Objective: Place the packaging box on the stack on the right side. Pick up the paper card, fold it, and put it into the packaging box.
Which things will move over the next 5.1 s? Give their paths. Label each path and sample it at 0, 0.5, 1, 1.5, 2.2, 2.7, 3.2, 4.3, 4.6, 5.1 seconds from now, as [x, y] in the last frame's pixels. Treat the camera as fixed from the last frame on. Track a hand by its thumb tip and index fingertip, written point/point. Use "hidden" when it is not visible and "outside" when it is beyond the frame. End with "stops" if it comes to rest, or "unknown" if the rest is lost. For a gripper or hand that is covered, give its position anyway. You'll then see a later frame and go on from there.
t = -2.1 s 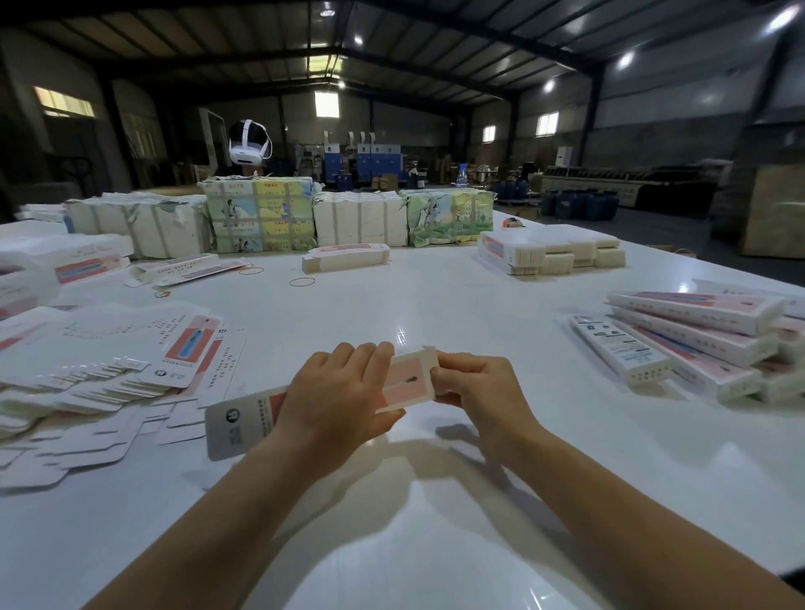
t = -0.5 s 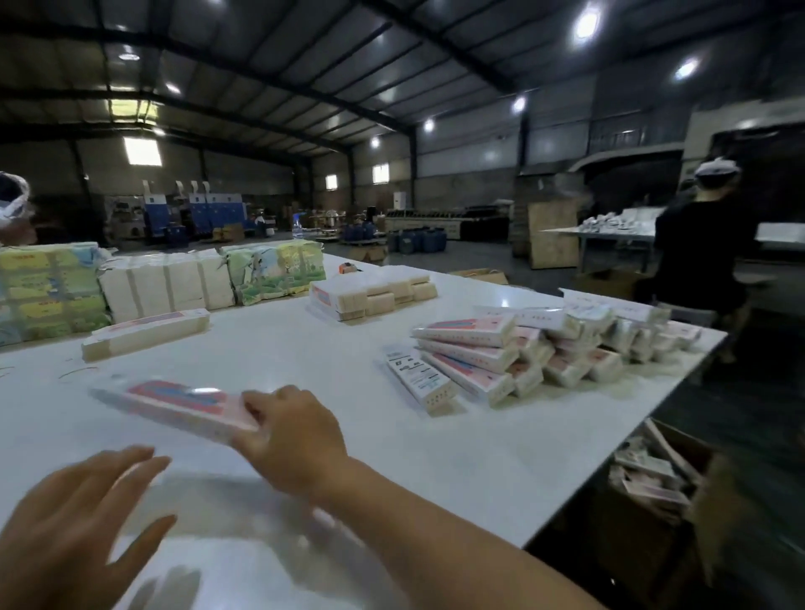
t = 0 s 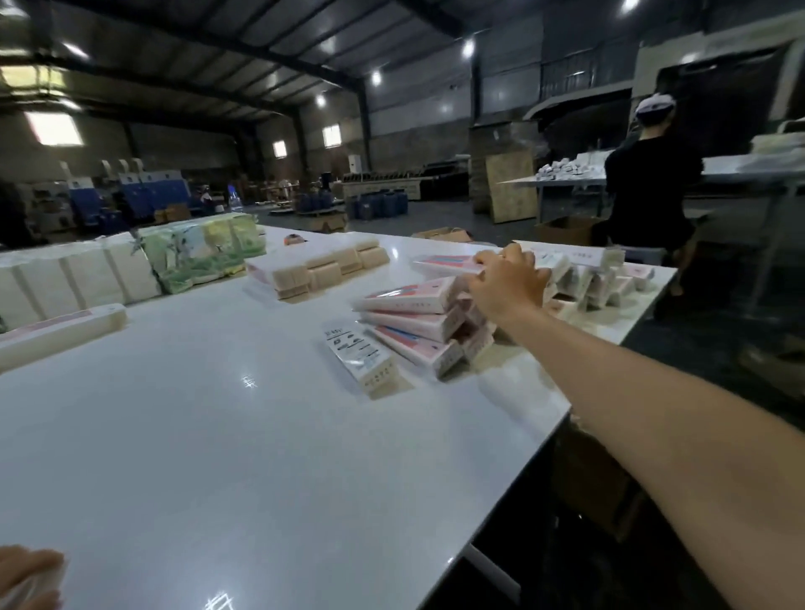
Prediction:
pink and white toothbrush box: [459, 265] [443, 263] stops
right hand: [469, 272]/[477, 261] [169, 349]/[188, 385] [84, 537]/[100, 545] [128, 559]/[100, 554] [60, 541]/[55, 545] [23, 578]/outside [44, 525]/[17, 549] outside outside outside

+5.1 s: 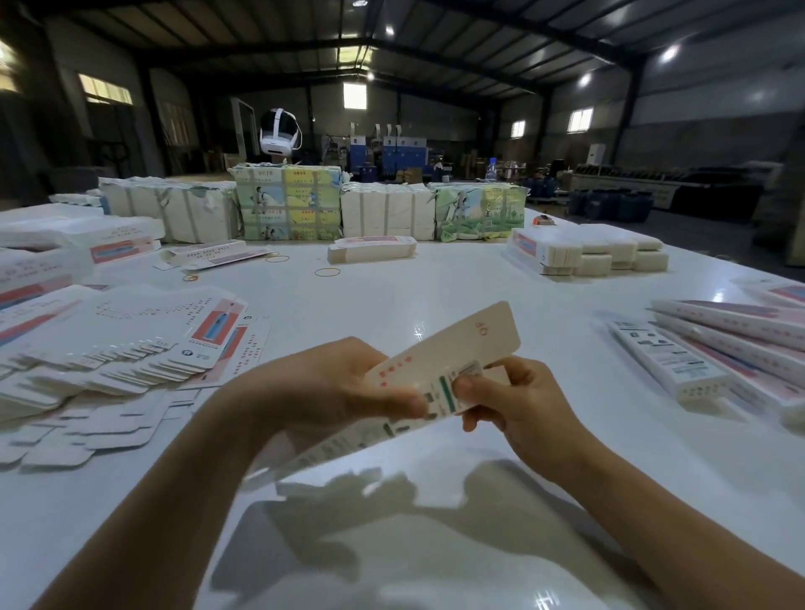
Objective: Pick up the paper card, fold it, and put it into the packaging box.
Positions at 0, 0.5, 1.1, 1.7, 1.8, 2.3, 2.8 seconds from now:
pink and white toothbrush box: [387, 400] [384, 395] [374, 393] [367, 406] [365, 415] [364, 419] [355, 428]
left hand: [435, 404]/[410, 407] [475, 421]/[438, 314] [461, 377]/[418, 312] [455, 397]/[422, 320] [464, 398]/[430, 323] [451, 417]/[415, 353] [442, 429]/[407, 360]
right hand: [456, 387]/[444, 378] [465, 360]/[453, 372] [483, 355]/[481, 328] [469, 379]/[484, 328] [466, 382]/[480, 322] [472, 368]/[468, 346] [466, 370]/[449, 356]

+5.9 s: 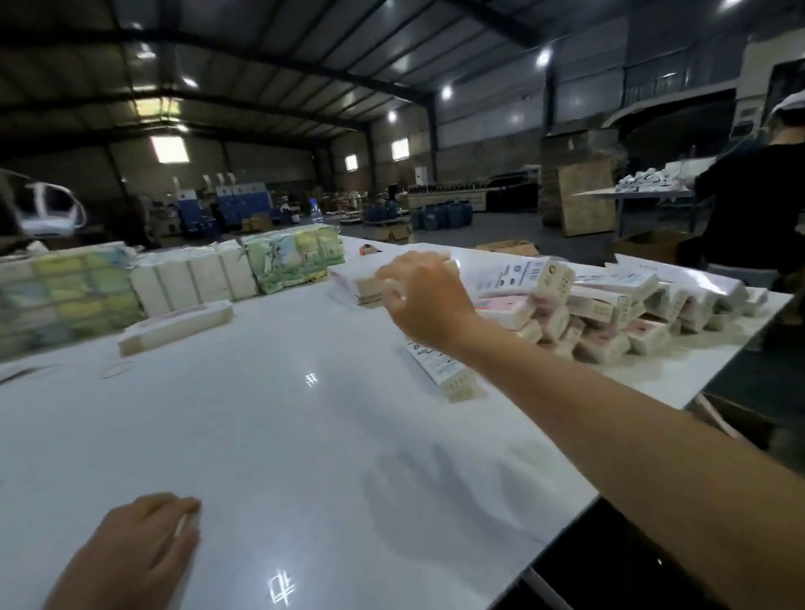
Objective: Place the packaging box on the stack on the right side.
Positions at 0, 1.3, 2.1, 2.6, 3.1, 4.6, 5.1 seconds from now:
pink and white toothbrush box: hidden outside [87, 499] [31, 520] outside [53, 522] [2, 539]

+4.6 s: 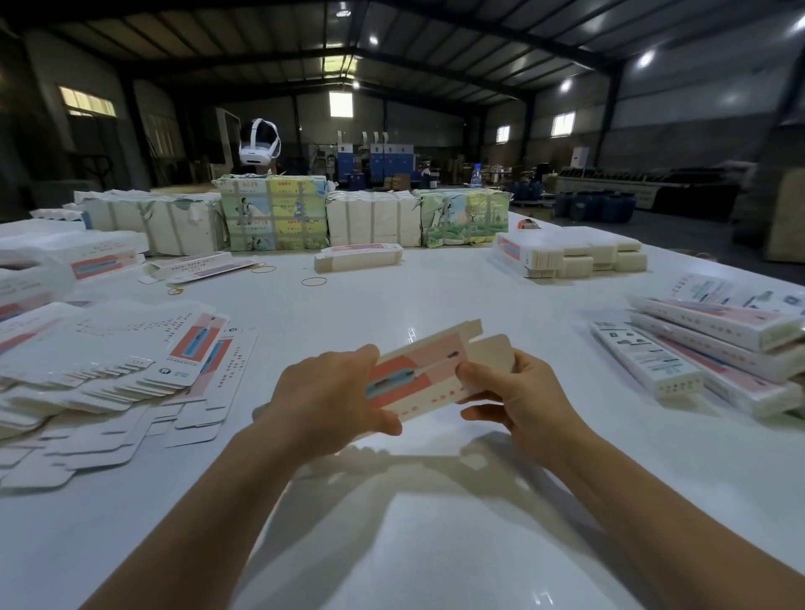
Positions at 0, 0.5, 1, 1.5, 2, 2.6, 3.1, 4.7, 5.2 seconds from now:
pink and white toothbrush box: [384, 384] [363, 384] [370, 385] [366, 392] [369, 397] [359, 407] [363, 405] [344, 417] [692, 216]
left hand: [403, 419]/[383, 372] [423, 393]/[390, 329] [422, 409]/[392, 347] [431, 408]/[396, 345] [437, 416]/[399, 354] [428, 419]/[393, 362] [425, 419]/[392, 358] [414, 450]/[398, 384] unknown
right hand: [457, 366]/[458, 358] [460, 359]/[473, 342] [469, 368]/[467, 328] [457, 379]/[465, 314] [450, 359]/[469, 322] [452, 353]/[432, 339] [468, 344]/[452, 343] [437, 431]/[416, 350] [740, 245]/[746, 219]

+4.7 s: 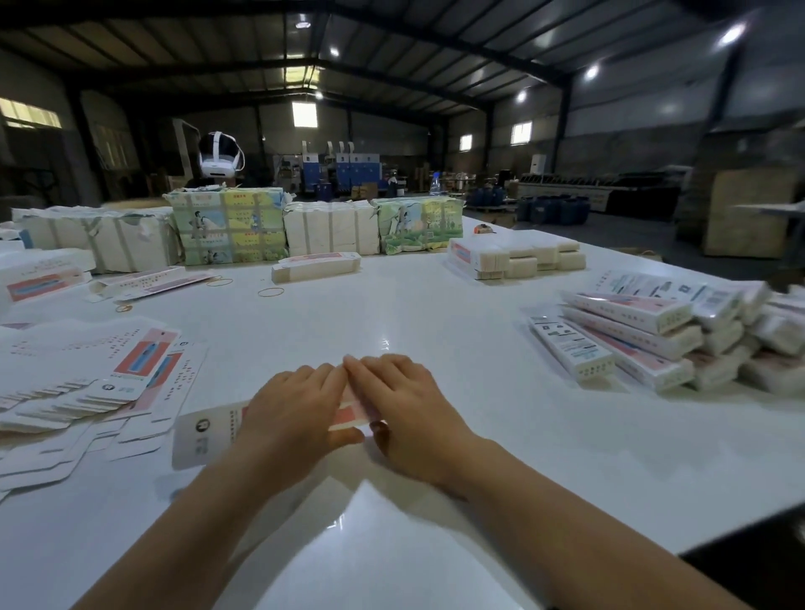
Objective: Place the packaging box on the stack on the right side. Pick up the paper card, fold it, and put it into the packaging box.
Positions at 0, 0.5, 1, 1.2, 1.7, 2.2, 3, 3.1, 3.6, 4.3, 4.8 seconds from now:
pink and white toothbrush box: [289, 421] [598, 220] [677, 283] stops
pink and white toothbrush box: [138, 360] [138, 360] [138, 360] [138, 360] [138, 360] [123, 354] [340, 376] [340, 373] [333, 372] [324, 373] [314, 385]
right hand: [374, 426]/[352, 352] [630, 244]/[635, 222] [602, 265]/[598, 247] [402, 347]/[393, 340] [355, 405]/[347, 403] [368, 444]/[351, 420] [375, 372]/[365, 377] [365, 369]/[355, 390] [394, 326]/[362, 334] [395, 371]/[388, 357] [378, 374]/[370, 359]

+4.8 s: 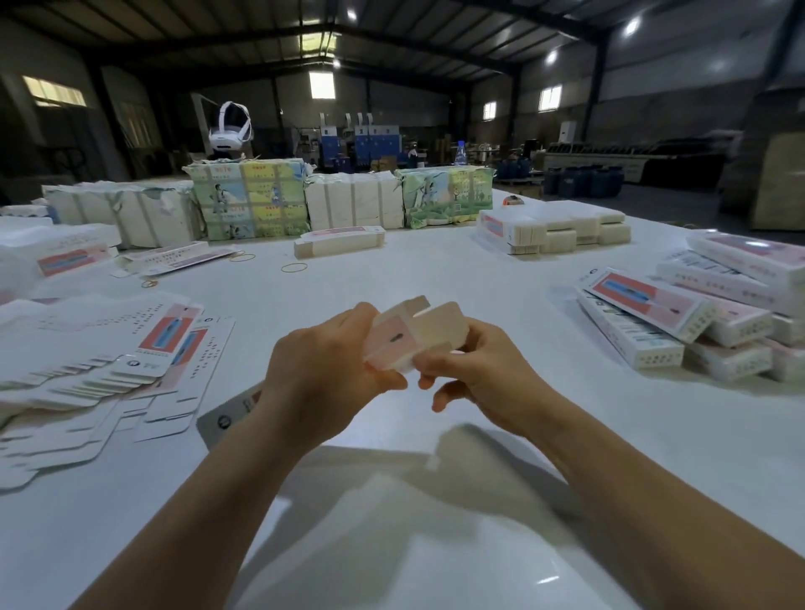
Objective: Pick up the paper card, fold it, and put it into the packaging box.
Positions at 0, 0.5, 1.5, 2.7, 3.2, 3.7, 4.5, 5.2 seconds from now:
pink and white toothbrush box: [346, 367] [353, 355] [357, 329] [348, 375] [349, 382] [332, 384] [338, 376] [335, 385]
left hand: [404, 382]/[376, 329] [381, 346]/[333, 353] [395, 353]/[355, 283] [410, 374]/[376, 316] [414, 384]/[379, 327] [400, 378]/[364, 324] [401, 385]/[370, 326] [403, 394]/[370, 339]
right hand: [417, 357]/[407, 340] [428, 347]/[425, 339] [447, 320]/[459, 278] [429, 330]/[465, 262] [431, 335]/[432, 309] [429, 329]/[415, 314] [448, 327]/[439, 313] [440, 334]/[426, 324]

